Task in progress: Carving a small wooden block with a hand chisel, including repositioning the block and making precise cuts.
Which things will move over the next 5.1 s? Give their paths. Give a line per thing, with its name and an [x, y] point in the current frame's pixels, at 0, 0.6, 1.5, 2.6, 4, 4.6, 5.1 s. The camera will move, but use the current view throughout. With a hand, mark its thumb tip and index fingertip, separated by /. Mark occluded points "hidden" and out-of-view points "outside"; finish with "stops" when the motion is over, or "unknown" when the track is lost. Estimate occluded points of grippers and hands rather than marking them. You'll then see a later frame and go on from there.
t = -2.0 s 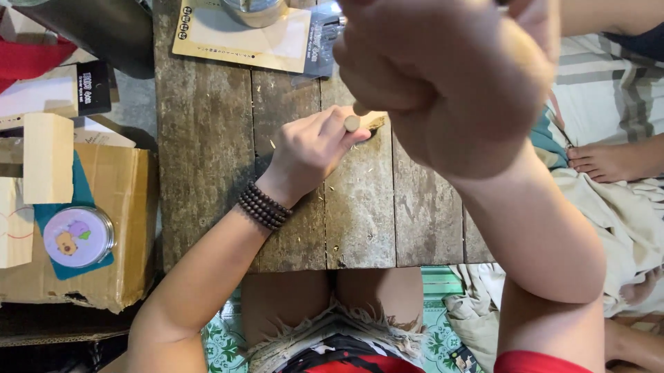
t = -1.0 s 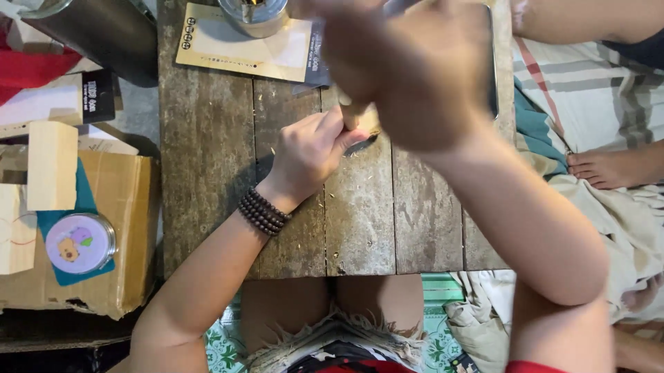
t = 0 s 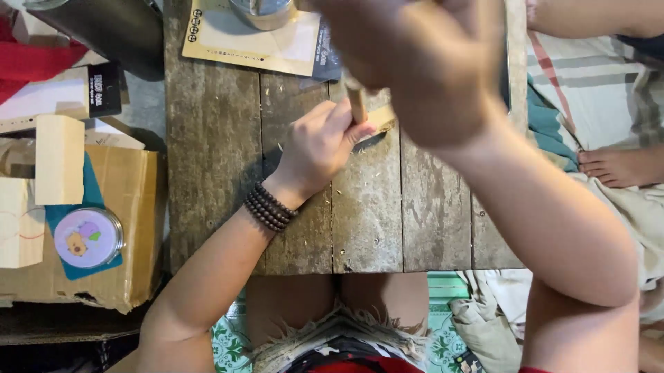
small carved wooden block: [378, 120] [373, 128] [369, 142] [374, 139] [374, 147] [374, 144] [370, 143]
wooden-handled chisel: [357, 106] [348, 96] [318, 136] [346, 143] [370, 114] [371, 101] [368, 101]
wooden-handled chisel: hidden hidden [422, 145] [409, 146] [399, 78] [394, 43] [398, 81]
left hand: [372, 131]/[359, 124] [364, 125]/[361, 126] [354, 136]/[350, 140] [364, 147]/[354, 136] [375, 139]/[355, 124] [374, 134]/[353, 125] [371, 134]/[358, 125]
right hand: [405, 37]/[391, 49] [383, 138]/[373, 108] [391, 176]/[389, 141] [382, 150]/[380, 132] outside/[474, 18] outside unknown

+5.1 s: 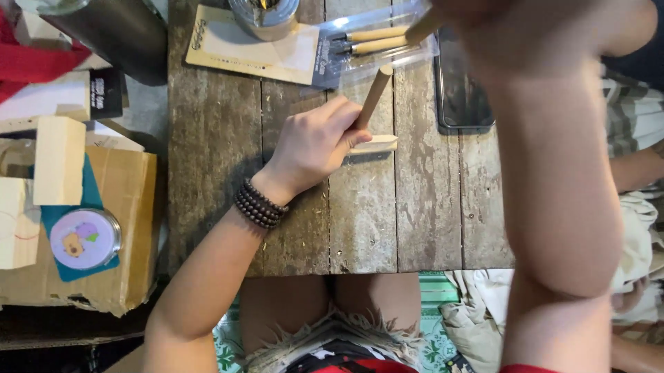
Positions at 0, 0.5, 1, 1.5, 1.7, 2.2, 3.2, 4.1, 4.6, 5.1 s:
small carved wooden block: [371, 144] [377, 148] [365, 128] [360, 126] [359, 128] [360, 126] [369, 146] [364, 154] stops
wooden-handled chisel: [369, 106] [373, 130] [331, 154] [343, 131] [340, 129] [340, 131] [355, 130] [348, 121] [352, 127] [349, 117]
wooden-handled chisel: [399, 86] [399, 111] [399, 141] [394, 149] [394, 150] [395, 155] [424, 95] [394, 35] [363, 21] hidden
left hand: [372, 136]/[359, 127] [372, 147]/[362, 136] [356, 151]/[354, 142] [359, 138]/[348, 138] [358, 135]/[347, 138] [360, 136]/[349, 139] [364, 137]/[353, 123] [356, 137]/[344, 136] [356, 139]/[349, 133] [355, 135]/[345, 141]

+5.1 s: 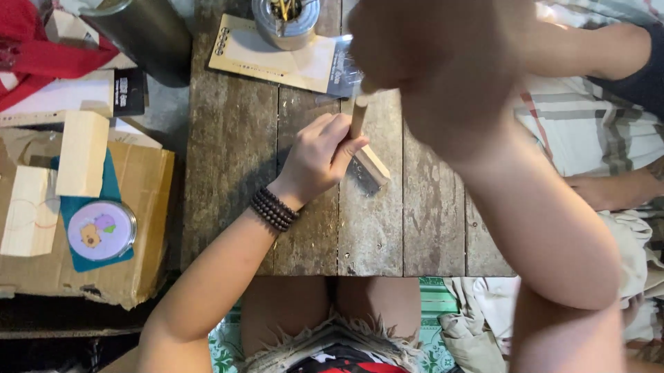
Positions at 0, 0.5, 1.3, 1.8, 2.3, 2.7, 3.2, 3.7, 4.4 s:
small carved wooden block: [368, 160] [365, 155] [372, 148] [372, 152] [368, 159] [364, 154] [369, 155] [365, 153] [366, 143]
wooden-handled chisel: [357, 122] [340, 103] [353, 134] [359, 131] [355, 131] [345, 117] [354, 121] [333, 105] [344, 146]
wooden-handled chisel: hidden hidden [446, 127] hidden hidden hidden [490, 57] [441, 113] [398, 161]
left hand: [362, 139]/[353, 144] [353, 126]/[351, 132] [365, 140]/[351, 144] [366, 139]/[355, 133] [361, 142]/[355, 134] [353, 136]/[350, 133] [359, 139]/[354, 135] [349, 129]/[346, 129] [364, 146]/[354, 147]
right hand: [390, 24]/[411, 60] [385, 7]/[410, 59] [406, 110]/[436, 151] [378, 36]/[402, 88] [352, 26]/[381, 73] [381, 38]/[369, 55] [407, 76]/[402, 54] [356, 48]/[374, 92] [378, 170]/[371, 143]

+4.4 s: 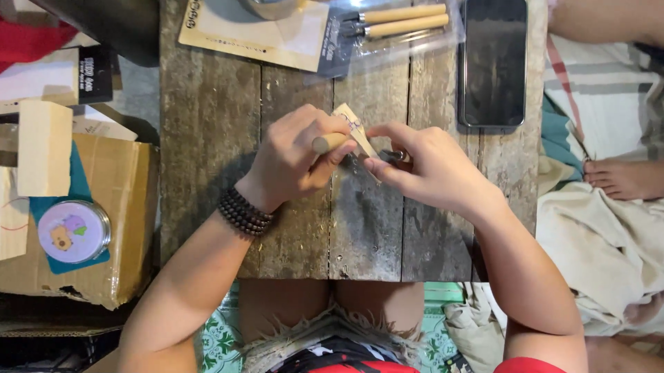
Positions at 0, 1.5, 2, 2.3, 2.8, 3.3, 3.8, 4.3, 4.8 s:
small carved wooden block: [359, 137] [369, 159] [367, 158] [368, 156] [362, 160] [366, 145] [369, 163] [363, 158] [362, 138]
wooden-handled chisel: [331, 142] [355, 119] [350, 120] [351, 115] [345, 102] [338, 114] [365, 134] [333, 97] [306, 102]
wooden-handled chisel: [397, 156] [406, 89] [415, 110] [419, 119] [424, 132] [401, 157] [560, 119] [446, 125] [406, 151]
left hand: [355, 143]/[343, 143] [362, 134]/[356, 114] [357, 136]/[349, 114] [358, 133]/[353, 117] [352, 130]/[349, 119] [359, 134]/[340, 140] [369, 144]/[360, 130] [347, 129]/[354, 115] [338, 129]/[338, 127]
right hand: [373, 167]/[367, 134] outside/[462, 70] [453, 74]/[403, 37] [463, 18]/[447, 60] [362, 116]/[418, 155] [376, 167]/[383, 160] [489, 95]/[484, 152] [389, 119]/[419, 145] [391, 147]/[385, 136]

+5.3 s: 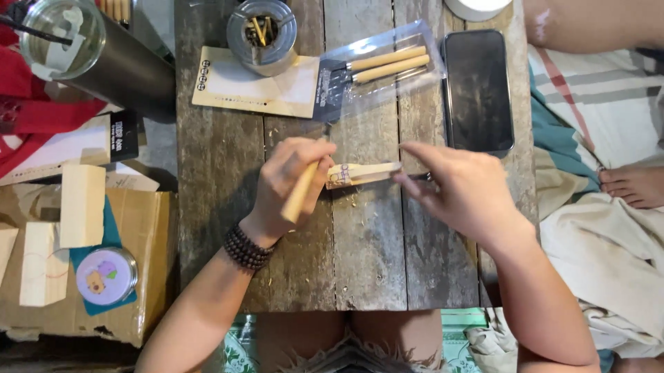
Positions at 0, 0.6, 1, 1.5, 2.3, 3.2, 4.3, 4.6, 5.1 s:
small carved wooden block: [362, 174] [370, 160] [381, 166] [370, 167] [373, 171] [371, 172] [377, 174] [380, 182] [360, 168]
wooden-handled chisel: [305, 181] [314, 182] [331, 198] [325, 181] [333, 187] [331, 189] [337, 202] [351, 213] [324, 186]
wooden-handled chisel: [423, 177] [441, 170] [451, 165] [432, 182] [444, 179] [443, 187] [437, 183] [436, 179] [399, 174]
left hand: [329, 161]/[337, 156] [350, 184]/[341, 156] [364, 197]/[360, 169] [357, 184]/[351, 148] [351, 180]/[357, 170] [349, 181]/[351, 177] [363, 190]/[360, 176] [373, 194]/[365, 183] [347, 172]/[350, 149]
right hand: [405, 178]/[403, 149] [389, 166]/[391, 143] [399, 160]/[396, 137] [392, 174]/[385, 157] [386, 175]/[385, 156] [384, 182]/[384, 157] [383, 179]/[387, 154] [388, 171]/[390, 132] [379, 173]/[375, 155]

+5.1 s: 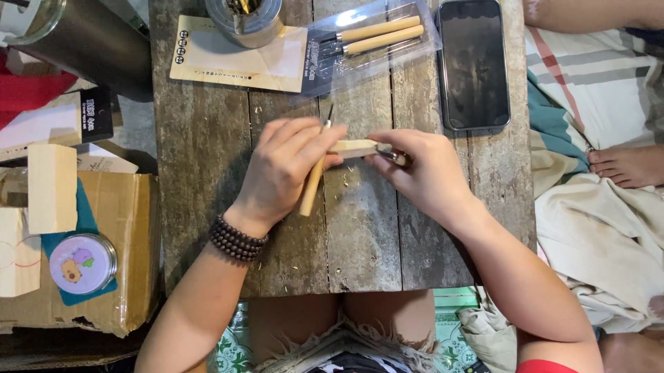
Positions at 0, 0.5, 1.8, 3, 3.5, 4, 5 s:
small carved wooden block: [353, 149] [343, 139] [293, 140] [289, 138] stops
wooden-handled chisel: [315, 169] [303, 142] [371, 130] [363, 113] [371, 110] [369, 104] [374, 113]
wooden-handled chisel: [394, 155] [450, 108] [525, 44] [383, 98] [377, 87] [359, 92] [376, 105]
left hand: [339, 154]/[342, 129] [347, 151]/[336, 139] [381, 148]/[371, 129] [376, 135]/[372, 119] [382, 130]/[379, 106] [380, 128]/[370, 116] [377, 139]/[369, 125]
right hand: [373, 155]/[369, 135] [432, 114]/[422, 102] outside/[527, 53] outside [420, 14]/[413, 51] outside/[435, 37] [442, 4]/[482, 60]

